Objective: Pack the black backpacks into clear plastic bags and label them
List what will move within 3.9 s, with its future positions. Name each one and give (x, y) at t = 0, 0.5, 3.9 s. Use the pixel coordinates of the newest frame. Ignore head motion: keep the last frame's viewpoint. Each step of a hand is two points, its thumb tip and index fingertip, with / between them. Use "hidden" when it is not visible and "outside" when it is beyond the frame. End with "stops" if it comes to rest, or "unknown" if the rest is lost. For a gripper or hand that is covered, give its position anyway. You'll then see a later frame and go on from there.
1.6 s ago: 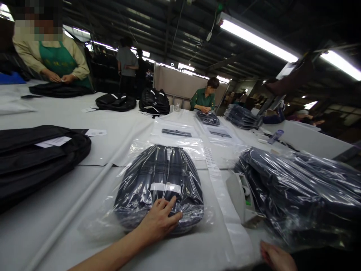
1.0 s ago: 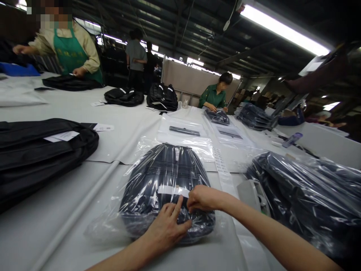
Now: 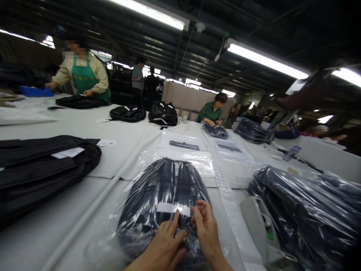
left hand: (183, 247)/(188, 237) (161, 199)/(167, 204) (143, 259)/(148, 234)
right hand: (193, 213)/(194, 210) (160, 238)/(159, 226) outside

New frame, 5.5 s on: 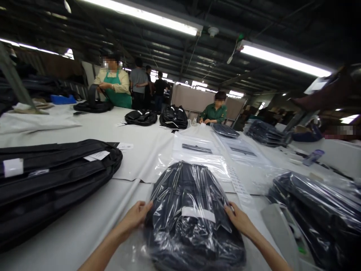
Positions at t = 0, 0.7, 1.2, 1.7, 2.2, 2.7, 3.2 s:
black backpack in clear plastic bag: (193, 218) (169, 242) (165, 221) (162, 190) stops
strip of barcode labels: (241, 192) (241, 192) (241, 192) (238, 189) (242, 186) (240, 185) (245, 187)
left hand: (151, 201)/(150, 205) (254, 220)/(251, 220) (176, 219)/(169, 201) (234, 177)/(226, 175) (244, 188)/(242, 181) (243, 188)/(245, 188) (247, 188)/(240, 186)

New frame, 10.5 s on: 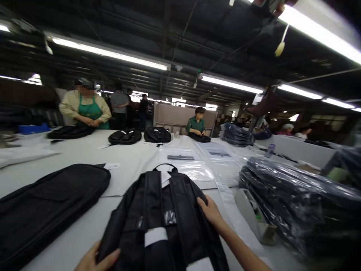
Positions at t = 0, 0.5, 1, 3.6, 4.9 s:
black backpack with white-banded straps: (164, 230) (186, 231) (183, 216) (183, 210) (185, 208)
right hand: (196, 198)/(197, 196) (206, 261)/(203, 241) (191, 195)/(191, 199) (188, 191)/(188, 196) (187, 204)/(188, 199)

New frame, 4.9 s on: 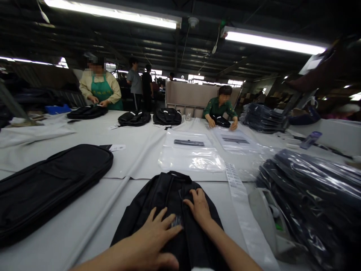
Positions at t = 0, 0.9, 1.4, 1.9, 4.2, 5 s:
black backpack with white-banded straps: (169, 226) outside outside (175, 268) (175, 169) (169, 159)
left hand: (177, 263)/(185, 227) outside outside outside (162, 175)/(165, 171) (168, 180)/(173, 181)
right hand: (188, 199)/(189, 192) (184, 231)/(183, 221) outside/(199, 258) outside/(208, 269) (196, 178)/(195, 172) (189, 184)/(188, 183)

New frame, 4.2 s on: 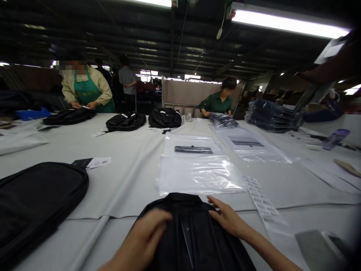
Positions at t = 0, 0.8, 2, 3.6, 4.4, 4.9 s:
black backpack with white-banded straps: (186, 241) (171, 218) (185, 225) (190, 194) stops
clear plastic bag: (199, 167) (199, 167) (199, 167) (193, 170) (190, 172) (186, 176)
left hand: (160, 218)/(165, 207) (169, 224)/(177, 224) (165, 193)/(160, 210) (163, 162)/(166, 163) (153, 182)/(152, 181) unknown
right hand: (213, 212)/(209, 199) (204, 228)/(202, 227) (209, 203)/(211, 216) (225, 178)/(223, 179) (233, 178)/(240, 183) (221, 183)/(224, 186)

